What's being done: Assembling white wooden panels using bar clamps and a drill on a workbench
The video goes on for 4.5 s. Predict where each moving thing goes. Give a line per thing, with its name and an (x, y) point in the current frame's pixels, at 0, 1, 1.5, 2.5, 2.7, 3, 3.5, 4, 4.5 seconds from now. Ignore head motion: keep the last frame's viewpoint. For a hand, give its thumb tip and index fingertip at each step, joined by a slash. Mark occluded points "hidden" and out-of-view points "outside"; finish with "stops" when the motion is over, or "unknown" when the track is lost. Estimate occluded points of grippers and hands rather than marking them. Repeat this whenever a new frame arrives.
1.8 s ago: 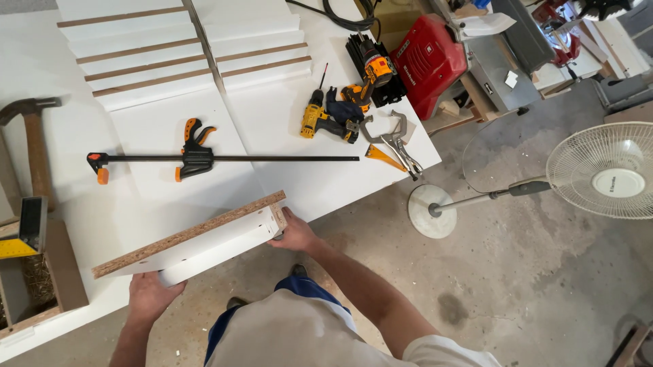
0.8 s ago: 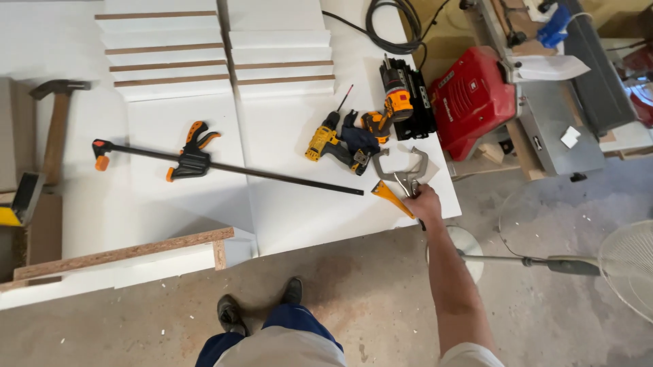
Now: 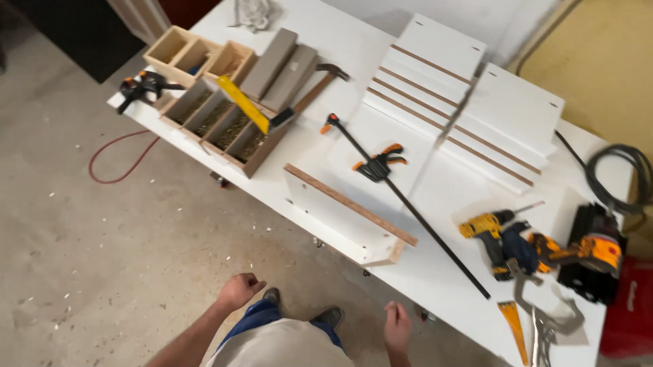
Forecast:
black spring clamp with orange tips: (130, 93) (130, 93) (94, 90) (231, 281) (307, 287) (333, 277) (336, 271) (340, 264) (335, 269)
left hand: (263, 284)/(254, 291) (62, 229)/(66, 232) (44, 187)/(51, 190) (229, 283)/(240, 266) (284, 273)/(291, 258) (316, 260)/(327, 248) (319, 258)/(331, 247) (317, 256)/(330, 245) (306, 242)/(308, 232)
right hand: (392, 305)/(384, 313) (105, 113)/(128, 108) (78, 96)/(108, 96) (213, 297)/(222, 298) (283, 299)/(287, 303) (315, 289)/(318, 293) (320, 283)/(323, 288) (322, 275)/(327, 281) (346, 262)/(370, 263)

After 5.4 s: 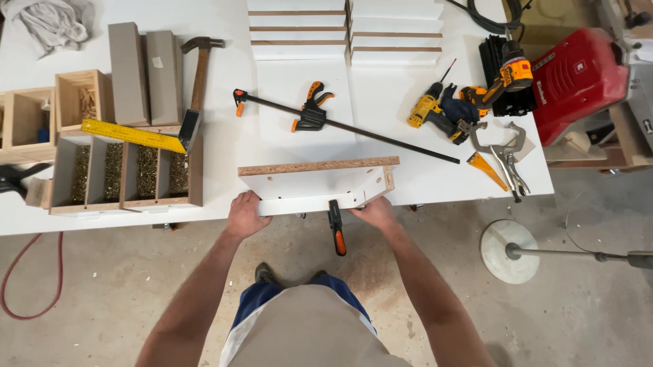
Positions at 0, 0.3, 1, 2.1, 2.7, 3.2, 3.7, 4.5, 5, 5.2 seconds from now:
black spring clamp with orange tips: (14, 178) (14, 178) (14, 178) (14, 178) (14, 178) (14, 178) (16, 179) (174, 279) (276, 286) (281, 262)
left hand: (271, 220)/(259, 199) (270, 219)/(259, 197) (268, 220)/(258, 196) (270, 219)/(258, 199) (268, 220)/(256, 199) (235, 228)/(219, 205) (31, 184)/(36, 206) (183, 290)/(183, 284) (263, 292)/(267, 282) (253, 243)/(247, 221)
right hand: (343, 211)/(358, 201) (345, 212)/(360, 199) (351, 211)/(360, 200) (347, 211)/(358, 194) (346, 213)/(354, 192) (372, 209)/(377, 204) (312, 304)/(320, 308) (155, 322)/(188, 270) (264, 309)/(272, 311) (268, 280)/(276, 288)

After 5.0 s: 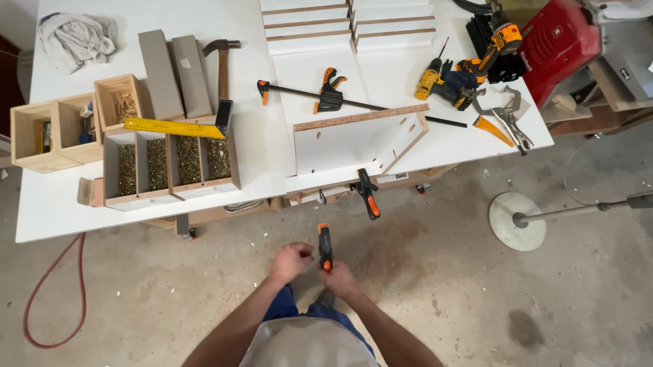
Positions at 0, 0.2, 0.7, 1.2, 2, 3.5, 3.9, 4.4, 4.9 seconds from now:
black spring clamp with orange tips: (325, 248) (326, 227) (318, 203) stops
narrow white board strip: (330, 177) (330, 177) (338, 175) (339, 174) (338, 172) (344, 164) stops
left hand: (311, 258)/(313, 250) (298, 211)/(290, 192) (305, 188)/(299, 165) (304, 190)/(298, 170) (306, 188)/(300, 168) (319, 160)/(302, 165) (312, 161)/(298, 167) (312, 166)/(298, 171) (306, 172)/(287, 175)
right hand: (318, 270)/(325, 272) (317, 244)/(324, 252) (313, 219)/(319, 226) (312, 211)/(319, 217) (384, 207)/(382, 209) (393, 163)/(388, 154) (383, 166)/(381, 145) (384, 169)/(384, 159) (389, 170)/(392, 155)

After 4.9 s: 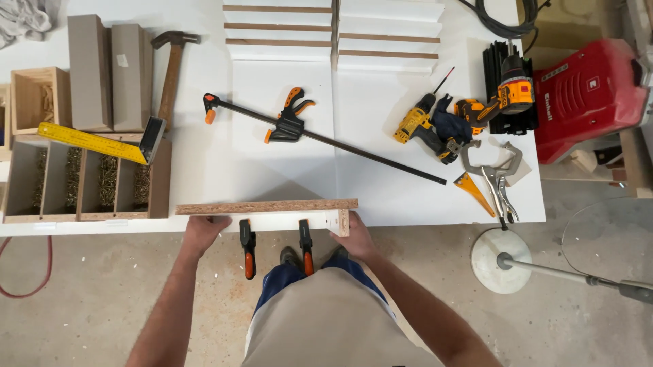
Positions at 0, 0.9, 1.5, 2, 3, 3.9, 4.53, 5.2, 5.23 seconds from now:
left hand: (232, 221)/(216, 216) (243, 232)/(226, 224) (239, 238)/(225, 227) (245, 234)/(225, 213) (233, 232)/(215, 215) (227, 225)/(213, 221) (243, 238)/(228, 220) (238, 237)/(220, 217) (239, 236)/(222, 216)
right hand: (329, 233)/(342, 211) (317, 235)/(329, 222) (319, 228)/(336, 212) (325, 228)/(337, 212) (325, 240)/(348, 206) (326, 235)/(344, 211) (327, 231)/(339, 208) (322, 232)/(336, 212) (322, 232)/(336, 213)

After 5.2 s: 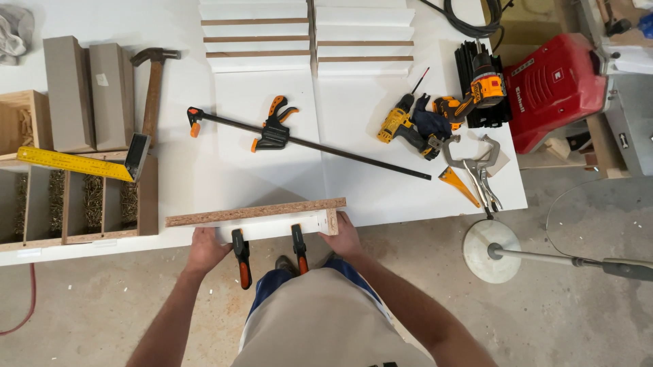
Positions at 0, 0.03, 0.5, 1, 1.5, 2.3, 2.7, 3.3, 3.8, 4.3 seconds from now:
left hand: (233, 248)/(214, 229) (234, 247)/(215, 227) (232, 244)/(219, 227) (232, 244)/(218, 226) (231, 243)/(217, 227) (223, 237)/(216, 227) (224, 240)/(219, 227) (200, 251)/(202, 251) (297, 299)/(301, 263) (295, 279)/(285, 287)
right hand: (316, 235)/(328, 215) (316, 235)/(329, 216) (317, 235)/(329, 212) (316, 233)/(331, 218) (319, 238)/(326, 221) (330, 237)/(331, 230) (329, 243)/(333, 236) (302, 277)/(303, 269) (270, 298)/(261, 277) (406, 245)/(405, 254)

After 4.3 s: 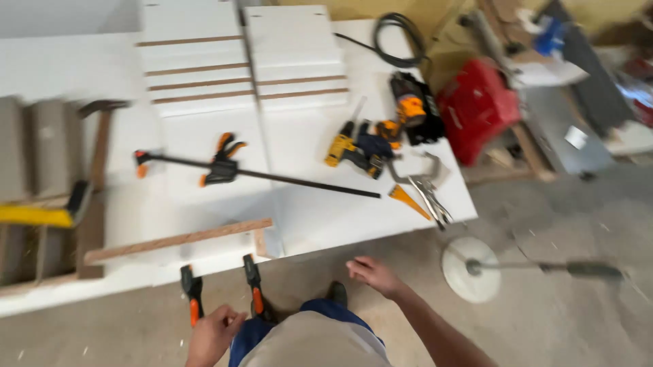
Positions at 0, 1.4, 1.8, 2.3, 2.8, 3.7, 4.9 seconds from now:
black spring clamp with orange tips: (253, 282) (253, 282) (251, 279) (252, 276) (320, 268) (297, 211) (297, 211)
black spring clamp with orange tips: (192, 293) (192, 293) (192, 293) (192, 293) (192, 293) (184, 293) (328, 285)
left hand: (243, 315)/(234, 325) (155, 303)/(156, 299) (166, 289)/(160, 265) (169, 286)/(162, 267) (168, 285)/(163, 267) (161, 289)/(158, 269) (155, 300)/(158, 274)
right hand: (349, 264)/(350, 274) (239, 302)/(256, 298) (239, 303)/(249, 298) (246, 291)/(255, 299) (316, 291)/(329, 278) (160, 322)/(186, 315) (313, 306)/(327, 296)

